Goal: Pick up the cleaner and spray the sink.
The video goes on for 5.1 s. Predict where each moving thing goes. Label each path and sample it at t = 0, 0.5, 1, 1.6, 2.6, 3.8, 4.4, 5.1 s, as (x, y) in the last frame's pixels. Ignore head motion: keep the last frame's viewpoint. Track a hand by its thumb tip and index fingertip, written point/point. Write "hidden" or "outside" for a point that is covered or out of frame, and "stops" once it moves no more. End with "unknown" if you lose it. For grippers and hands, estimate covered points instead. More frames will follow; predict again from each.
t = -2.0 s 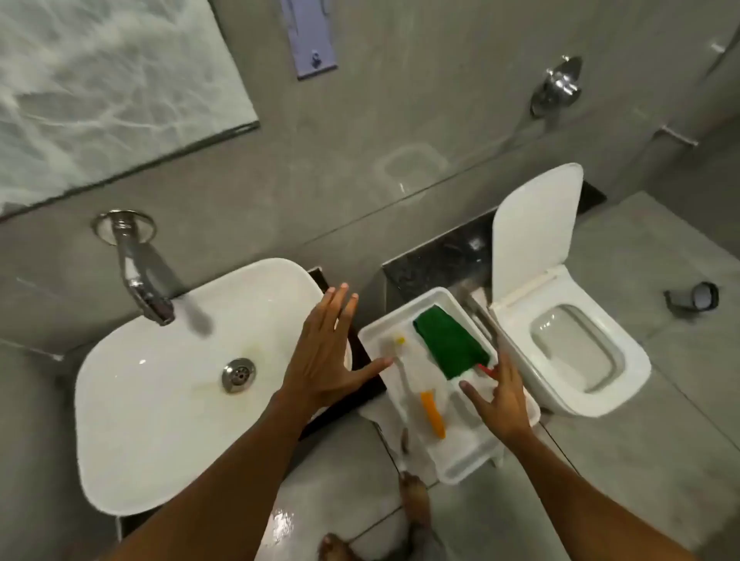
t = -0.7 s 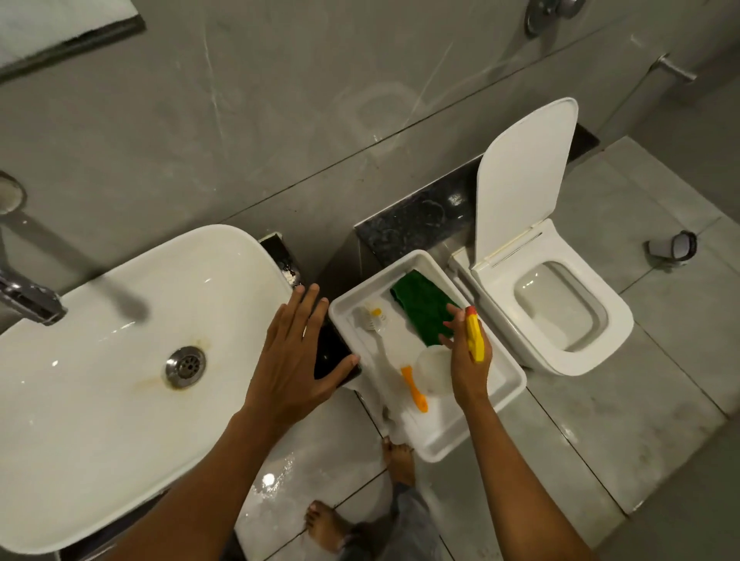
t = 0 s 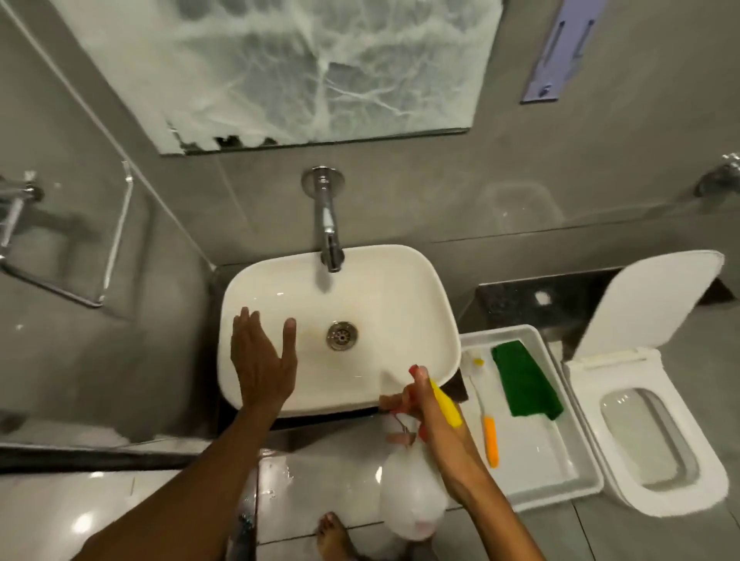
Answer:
white spray bottle with yellow and red trigger: (417, 468) (360, 504) (351, 511) (392, 491) (360, 506) (347, 492) (389, 511) (525, 461)
left hand: (289, 324)/(254, 314) (251, 338)/(232, 333) (251, 338)/(236, 333) (255, 337)/(240, 333) (255, 335)/(241, 334) (257, 338)/(242, 335) (259, 337)/(242, 336) (480, 349)/(456, 317)
right hand: (418, 368)/(391, 388) (356, 401)/(344, 437) (351, 400)/(340, 406) (409, 387)/(391, 403) (367, 391)/(361, 408) (360, 389)/(354, 387) (403, 409)/(393, 415) (556, 394)/(543, 392)

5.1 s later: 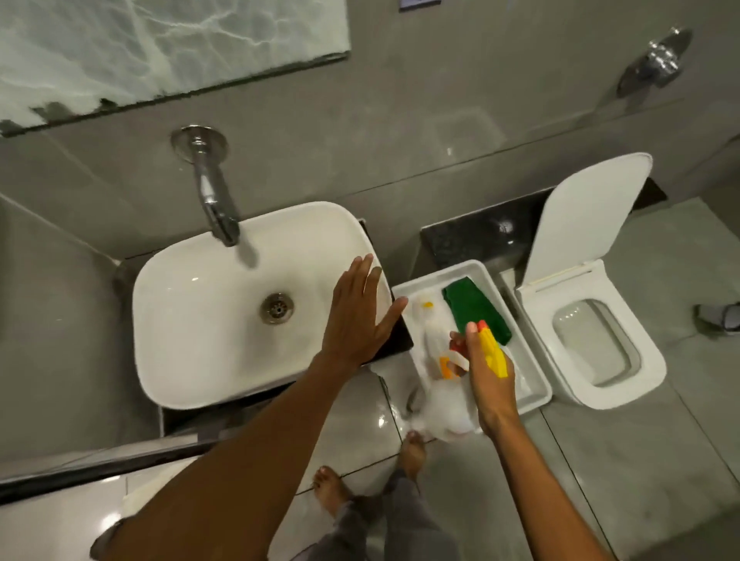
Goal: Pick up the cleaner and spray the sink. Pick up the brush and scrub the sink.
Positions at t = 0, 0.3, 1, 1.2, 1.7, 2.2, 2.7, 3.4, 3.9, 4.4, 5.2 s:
white spray bottle with yellow and red trigger: (459, 393) (502, 365) stops
white scrub brush with orange handle: (438, 345) (438, 345) (438, 345) (438, 345) (433, 350) (449, 348) (454, 311) (326, 328) (259, 345) (280, 340) (335, 284)
left hand: (398, 297)/(374, 269) (423, 305)/(405, 273) (422, 300)/(399, 275) (423, 301)/(400, 276) (423, 300)/(399, 276) (423, 302)/(400, 276) (370, 321)/(356, 291) (189, 335)/(168, 322) (166, 336)/(161, 325) (165, 339)/(153, 319) (147, 338)/(129, 319)
right hand: (475, 326)/(470, 325) (510, 324)/(512, 318) (508, 345)/(510, 344) (498, 367)/(510, 380) (441, 361)/(443, 364) (448, 362)/(449, 366) (443, 338)/(445, 339) (318, 338)/(329, 350) (261, 363)/(270, 354) (276, 361)/(281, 357) (322, 295)/(342, 304)

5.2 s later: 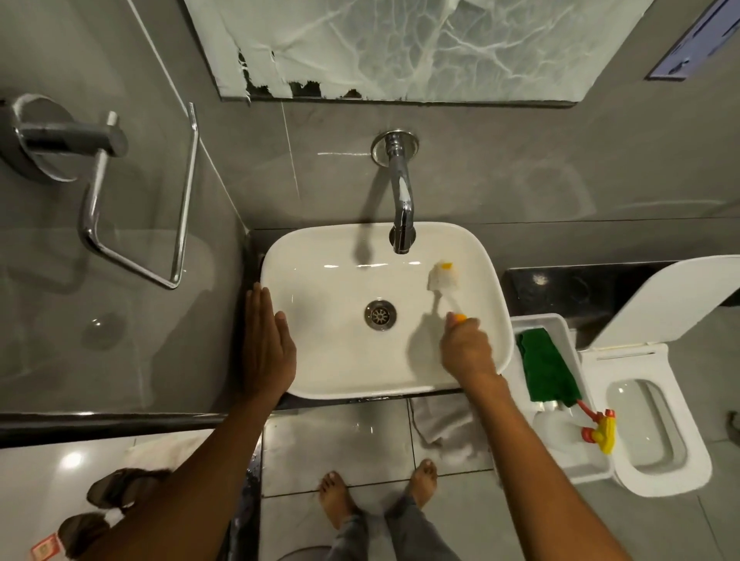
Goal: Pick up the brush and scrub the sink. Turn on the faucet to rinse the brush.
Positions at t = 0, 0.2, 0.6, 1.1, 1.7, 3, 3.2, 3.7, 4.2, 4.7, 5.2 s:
white scrub brush with orange handle: (456, 310) (346, 339) (478, 353) (482, 379) (369, 380) (421, 374) (422, 381) (431, 388) (424, 386) (425, 393) (428, 378)
left hand: (277, 314)/(260, 290) (278, 316)/(261, 292) (277, 313)/(259, 289) (282, 313)/(263, 290) (299, 311)/(275, 293) (412, 242)/(395, 249) (413, 242)/(398, 247) (413, 241)/(406, 238) (415, 239)/(407, 236) (415, 239)/(408, 239) (419, 232)/(391, 243)
right hand: (454, 320)/(463, 332) (359, 353)/(357, 351) (481, 365)/(484, 370) (483, 390)/(483, 391) (369, 383)/(375, 389) (411, 368)/(405, 389) (412, 374)/(405, 394) (432, 377)/(420, 402) (426, 370)/(412, 402) (425, 372)/(425, 402) (421, 365)/(414, 395)

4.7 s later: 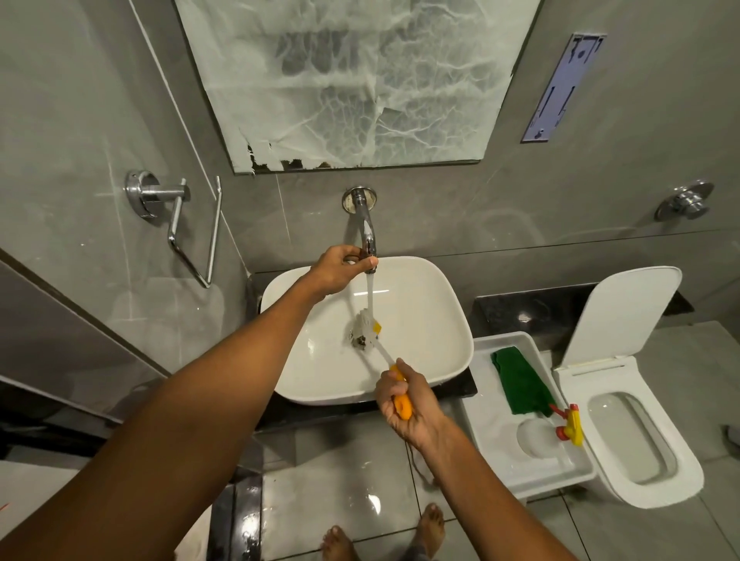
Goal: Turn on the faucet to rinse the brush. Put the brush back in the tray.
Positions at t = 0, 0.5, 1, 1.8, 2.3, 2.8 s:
white scrub brush with orange handle: (387, 359) (391, 351) (396, 345) (508, 348) (502, 400) (486, 399)
left hand: (377, 260)/(374, 262) (380, 255)/(361, 265) (378, 256)/(357, 259) (453, 315)/(435, 318) (500, 344)/(476, 307) (497, 341)/(476, 311)
right hand: (396, 363)/(395, 380) (391, 355)/(390, 385) (396, 349)/(403, 367) (511, 362)/(509, 370) (505, 409)/(505, 415) (496, 409)/(492, 410)

